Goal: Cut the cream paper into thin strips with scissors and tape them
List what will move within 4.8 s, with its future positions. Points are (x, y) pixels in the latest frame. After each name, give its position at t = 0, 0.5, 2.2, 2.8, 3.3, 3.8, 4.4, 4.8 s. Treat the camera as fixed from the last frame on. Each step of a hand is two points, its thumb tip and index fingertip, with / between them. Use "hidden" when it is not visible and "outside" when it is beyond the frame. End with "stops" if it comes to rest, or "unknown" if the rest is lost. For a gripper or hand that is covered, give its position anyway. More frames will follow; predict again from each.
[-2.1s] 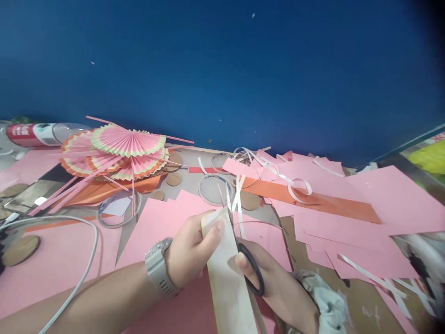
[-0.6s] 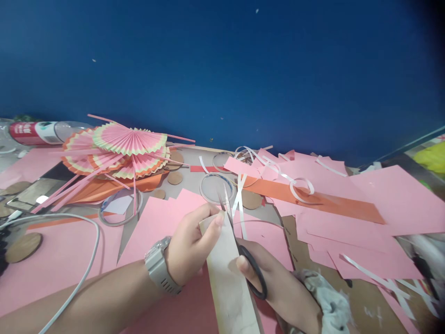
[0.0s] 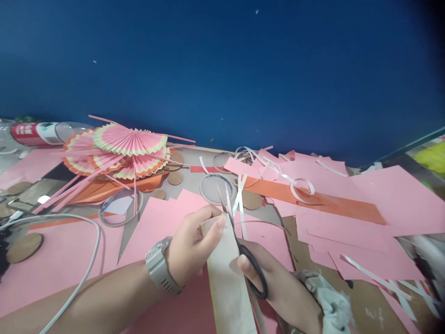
cream paper sheet: (227, 280) (228, 281) (243, 193) (206, 176) (207, 175) (206, 176) (205, 178) (202, 174)
black-handled scissors: (238, 243) (249, 227) (279, 233) (236, 234) (237, 236) (237, 237) (237, 236) (238, 233)
thin cream paper strip: (258, 311) (246, 258) (260, 228) stops
right hand: (234, 252)/(243, 277) (244, 236)/(230, 245) (242, 229)/(244, 233) (240, 259)/(219, 260) (241, 259)/(220, 263) (246, 259)/(220, 264) (245, 260)/(222, 267) (247, 259)/(226, 271)

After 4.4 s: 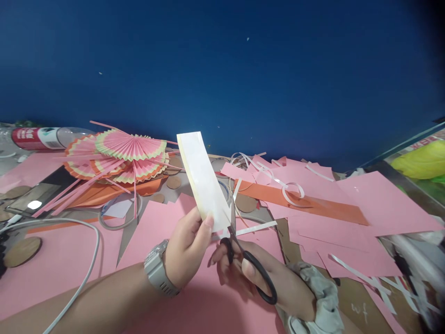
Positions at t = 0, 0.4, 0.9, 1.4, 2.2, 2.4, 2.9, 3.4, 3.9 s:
cream paper sheet: (203, 182) (200, 178) (197, 174) (198, 176) (197, 176) (197, 176) (196, 176) (197, 177) (193, 184)
left hand: (213, 216)/(215, 230) (212, 214)/(215, 230) (210, 213)/(212, 228) (207, 212)/(211, 227) (209, 211)/(211, 225) (209, 211)/(211, 227) (209, 212)/(209, 228) (210, 213)/(211, 222) (204, 204)/(209, 222)
right hand: (239, 257)/(219, 267) (241, 256)/(223, 270) (237, 251)/(229, 271) (234, 254)/(225, 273) (230, 254)/(224, 272) (230, 257)/(224, 273) (229, 255)/(223, 273) (229, 256)/(221, 275) (227, 259)/(221, 277)

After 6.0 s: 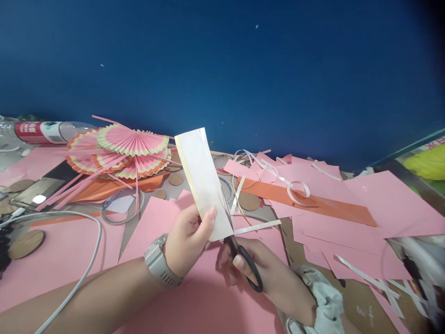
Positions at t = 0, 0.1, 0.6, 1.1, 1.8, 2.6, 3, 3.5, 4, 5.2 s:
cream paper sheet: (204, 185) (204, 185) (207, 187) (208, 187) (211, 189) (213, 191) (215, 193) (217, 195) (217, 196) (222, 199)
left hand: (214, 208)/(213, 229) (214, 208)/(214, 228) (216, 210)/(216, 233) (219, 210)/(220, 236) (221, 213)/(221, 240) (223, 215)/(223, 240) (223, 216)/(227, 241) (224, 217)/(227, 244) (226, 218)/(228, 247) (229, 223)/(233, 251)
right hand: (231, 255)/(224, 269) (232, 255)/(226, 270) (232, 255)/(225, 270) (230, 253)/(223, 267) (232, 250)/(220, 262) (233, 250)/(220, 263) (232, 250)/(218, 263) (233, 248)/(220, 263) (232, 248)/(220, 264) (240, 246)/(227, 271)

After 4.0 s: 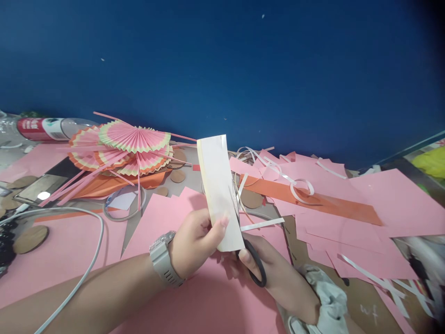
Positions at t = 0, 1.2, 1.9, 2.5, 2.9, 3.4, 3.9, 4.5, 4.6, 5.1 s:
cream paper sheet: (220, 193) (225, 197) (224, 197) (226, 198) (226, 198) (227, 199) (216, 207) (218, 209) stops
left hand: (229, 216)/(231, 244) (232, 220)/(236, 248) (232, 220)/(235, 250) (233, 220)/(237, 252) (234, 222)/(238, 252) (236, 223)/(238, 255) (220, 211)/(224, 228) (219, 208)/(224, 229) (219, 209)/(223, 229) (222, 209)/(225, 233)
right hand: (235, 245)/(222, 261) (243, 244)/(229, 268) (244, 243)/(224, 262) (244, 241)/(230, 267) (242, 240)/(232, 268) (241, 240)/(233, 267) (234, 252)/(228, 269) (235, 252)/(228, 271) (235, 251)/(229, 270) (233, 250)/(232, 268)

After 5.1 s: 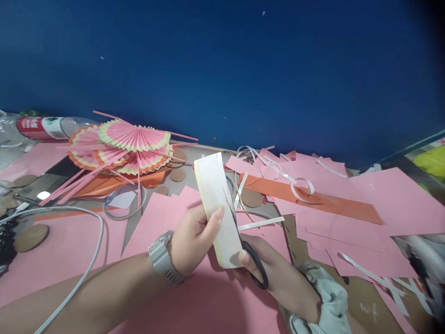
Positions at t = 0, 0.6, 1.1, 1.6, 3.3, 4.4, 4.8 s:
cream paper sheet: (219, 210) (220, 211) (221, 212) (223, 212) (223, 221) (225, 224) (227, 227)
right hand: (233, 248)/(232, 267) (236, 247)/(230, 269) (235, 246)/(231, 269) (234, 245)/(233, 268) (235, 250)/(224, 264) (234, 247)/(224, 260) (234, 247)/(223, 260)

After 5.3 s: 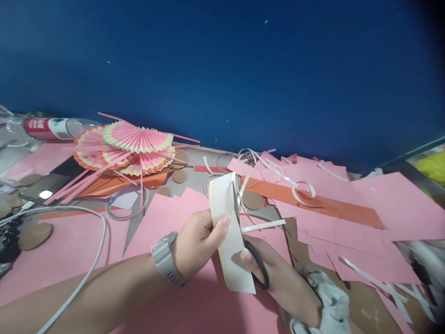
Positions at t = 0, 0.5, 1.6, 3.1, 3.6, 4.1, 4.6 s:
cream paper sheet: (229, 231) (227, 233) (230, 239) (231, 251) (234, 256) stops
left hand: (228, 216)/(225, 239) (221, 208)/(219, 232) (225, 212)/(220, 235) (221, 211)/(220, 234) (225, 213)/(221, 236) stops
right hand: (235, 248)/(223, 256) (234, 254)/(229, 269) (234, 252)/(229, 265) (234, 254)/(228, 266) (234, 255)/(226, 266) (234, 253)/(223, 264) (234, 252)/(228, 264)

